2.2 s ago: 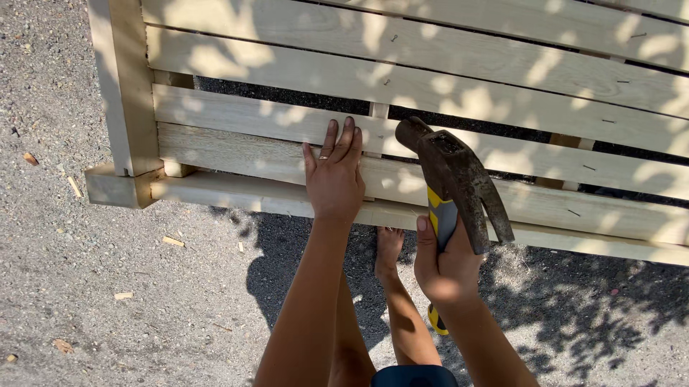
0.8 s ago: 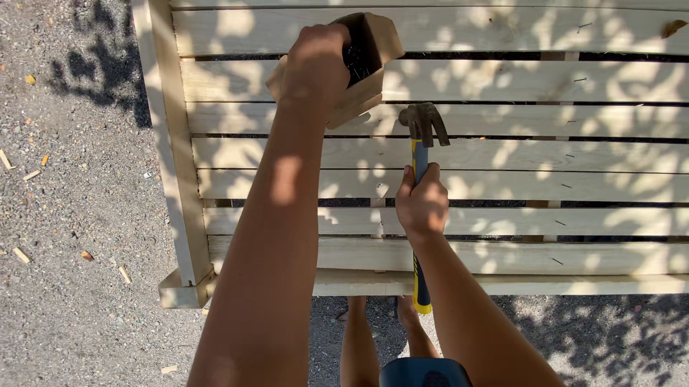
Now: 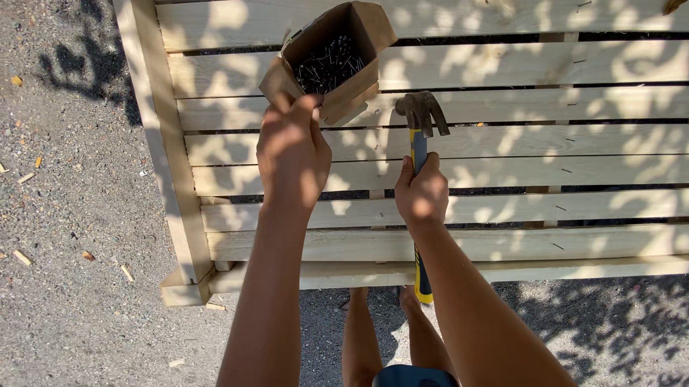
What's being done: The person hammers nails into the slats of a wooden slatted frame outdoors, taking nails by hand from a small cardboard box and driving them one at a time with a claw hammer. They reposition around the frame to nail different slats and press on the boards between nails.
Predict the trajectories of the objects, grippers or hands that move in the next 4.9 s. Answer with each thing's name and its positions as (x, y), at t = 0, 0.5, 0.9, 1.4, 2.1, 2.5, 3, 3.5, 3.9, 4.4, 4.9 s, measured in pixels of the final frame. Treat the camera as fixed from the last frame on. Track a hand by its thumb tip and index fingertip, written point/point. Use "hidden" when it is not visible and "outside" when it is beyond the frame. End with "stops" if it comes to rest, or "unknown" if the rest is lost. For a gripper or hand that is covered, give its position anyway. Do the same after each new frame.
claw hammer with yellow, grey and black handle: (420, 172) (424, 161) (454, 234) (438, 265) (439, 266) (439, 268) (439, 269) (442, 276) (435, 274) (457, 302) (448, 283)
small metal nail: hidden hidden hidden hidden (373, 236) (374, 238) (378, 240) (382, 235) (390, 233) hidden hidden
left hand: (312, 118)/(320, 102) (352, 236)/(352, 227) (376, 240)/(371, 238) (370, 241)/(373, 239) (366, 238)/(368, 236) (370, 239)/(370, 239) (375, 240)/(375, 240) (377, 237)/(376, 239) (388, 235)/(386, 235) (373, 250)/(372, 229) (384, 247)/(382, 226)
right hand: (407, 158)/(419, 168) (409, 142)/(421, 154) (437, 224)/(441, 233) (430, 273)/(441, 272) (428, 273)/(440, 260) (429, 275)/(440, 262) (428, 275)/(439, 264) (433, 287)/(440, 276) (426, 287)/(436, 278) (443, 306)/(446, 291) (459, 300)/(461, 279)

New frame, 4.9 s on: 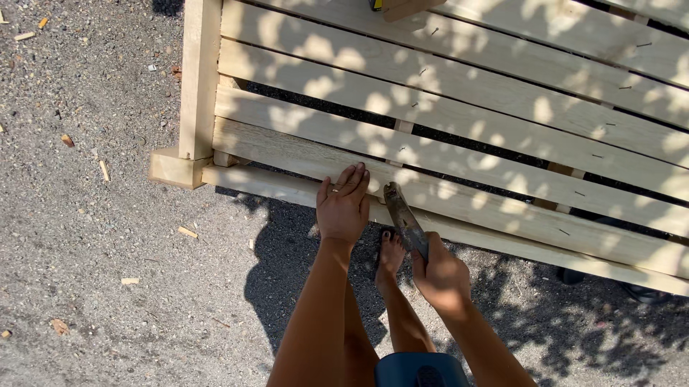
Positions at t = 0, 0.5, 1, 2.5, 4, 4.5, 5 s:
claw hammer with yellow, grey and black handle: (415, 239) (424, 98) (415, 58) (382, 12) (346, 18) (340, 15) outside
left hand: (365, 193)/(368, 173) (374, 186)/(381, 171) (341, 129)/(310, 106) (291, 77)/(245, 87) outside outside (272, 57)/(270, 63)
right hand: (420, 255)/(427, 238) (413, 113)/(431, 113) (405, 75)/(420, 54) (385, 35)/(400, 2) (344, 9)/outside (348, 9)/outside (324, 9)/outside

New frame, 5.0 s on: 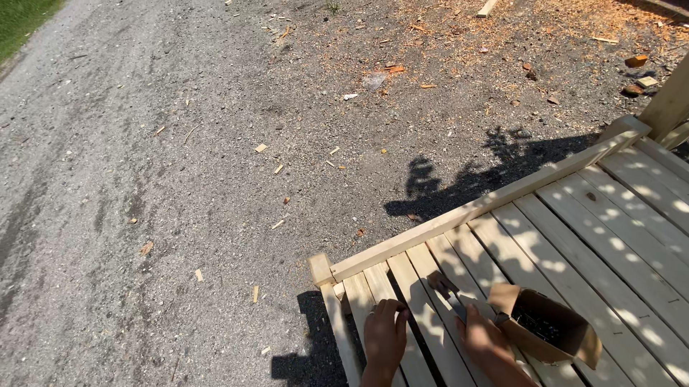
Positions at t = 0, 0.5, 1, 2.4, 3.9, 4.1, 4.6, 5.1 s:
claw hammer with yellow, grey and black handle: (459, 310) (446, 282) (454, 296) (435, 274) (438, 272) (437, 270) (382, 289) (399, 289)
left hand: (405, 310)/(401, 311) (370, 298)/(365, 294) (379, 299)/(374, 298) (344, 283)/(341, 284) (354, 279)/(351, 282) (355, 275)/(351, 280) (349, 278)/(350, 280) (351, 284)/(346, 283)
right hand: (458, 318)/(469, 315) (441, 292)/(456, 294) (444, 293)/(458, 288) (429, 284)/(442, 282) (430, 280)/(444, 278) (429, 278)/(443, 279) (380, 297)/(390, 293) (393, 297)/(404, 296)

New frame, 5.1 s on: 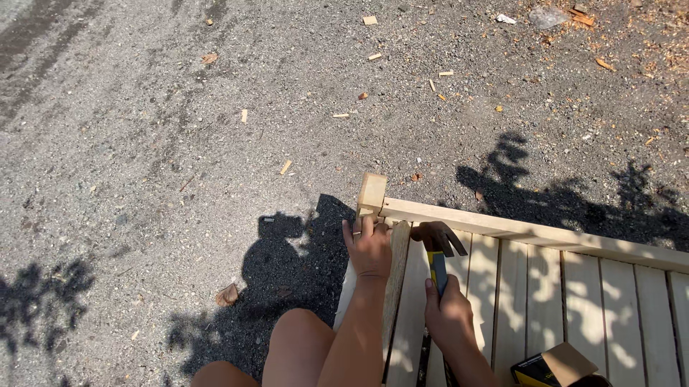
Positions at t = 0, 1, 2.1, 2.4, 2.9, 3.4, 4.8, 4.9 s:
claw hammer with yellow, grey and black handle: (439, 275) (475, 286) (477, 302) (446, 288) (446, 293) (449, 301) (457, 292) (456, 292)
small cardboard box of nails: (560, 370) (560, 370) (394, 313) (425, 374) stops
small metal nail: hidden hidden hidden hidden hidden (357, 223) (417, 232) (417, 232)
left hand: (390, 235)/(385, 230) (401, 247)/(398, 240) (380, 270)/(355, 228) (394, 295)/(391, 289) (381, 297)/(378, 293) (350, 217)/(353, 219) (415, 233)/(411, 232) (416, 233)/(411, 231)
right hand: (428, 279)/(438, 285) (461, 289)/(468, 301) (469, 305)/(471, 307) (439, 294)/(443, 296) (439, 296)/(444, 293) (441, 303)/(449, 309) (447, 295)/(454, 298) (447, 296)/(456, 298)

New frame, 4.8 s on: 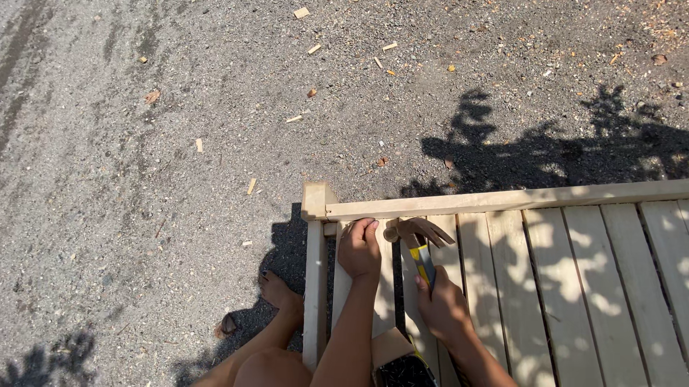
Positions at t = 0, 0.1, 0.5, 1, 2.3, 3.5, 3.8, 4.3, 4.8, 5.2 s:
claw hammer with yellow, grey and black handle: (427, 271) (427, 271) (428, 270) (429, 271) (428, 261) (453, 316) (456, 315) (467, 306) (457, 283) (448, 279)
small metal nail: hidden hidden hidden hidden hidden hidden hidden hidden (391, 288) (383, 234)
left hand: (373, 223)/(370, 221) (373, 222)/(370, 221) (376, 222)/(371, 220) (382, 225)/(375, 225) (379, 243)/(374, 242) (403, 346)/(404, 343) (396, 340)/(398, 337) (403, 375)/(403, 367) (397, 300)/(398, 295) (387, 231)/(388, 227)
right hand: (418, 276)/(427, 277) (418, 277)/(429, 277) (418, 276)/(431, 272) (420, 277)/(431, 273) (415, 269)/(429, 260) (439, 315)/(446, 318) (444, 318)/(456, 319) (455, 306)/(466, 311) (445, 287)/(455, 290) (441, 288)/(452, 293)

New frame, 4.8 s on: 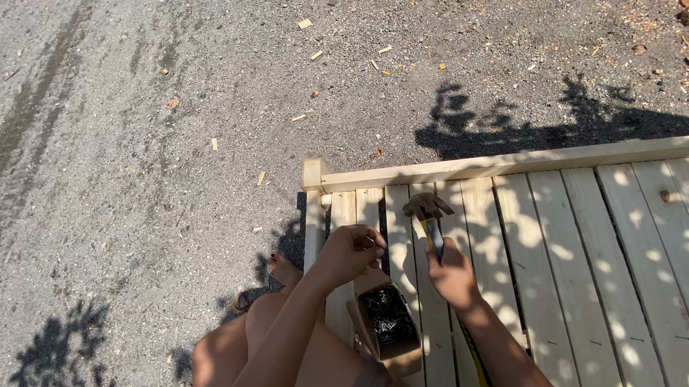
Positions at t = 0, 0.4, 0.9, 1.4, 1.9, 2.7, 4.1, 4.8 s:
claw hammer with yellow, grey and black handle: (438, 245) (430, 243) (433, 248) (434, 253) (439, 247) (444, 232) (446, 245) (443, 248)
small metal nail: (376, 243) (373, 206) (394, 199) (398, 200) (400, 198) hidden hidden hidden
left hand: (381, 252)/(382, 249) (377, 203)/(377, 200) (393, 200)/(392, 197) (397, 198)/(396, 197) (398, 197)/(398, 195) (395, 212)/(398, 210) (402, 306)/(403, 304) (396, 314)/(400, 312)
right hand: (428, 249)/(437, 252) (424, 251)/(435, 255) (428, 256)/(438, 261) (427, 260)/(437, 260) (431, 254)/(442, 255) (435, 238)/(445, 236) (433, 241)/(446, 242) (431, 242)/(445, 246)

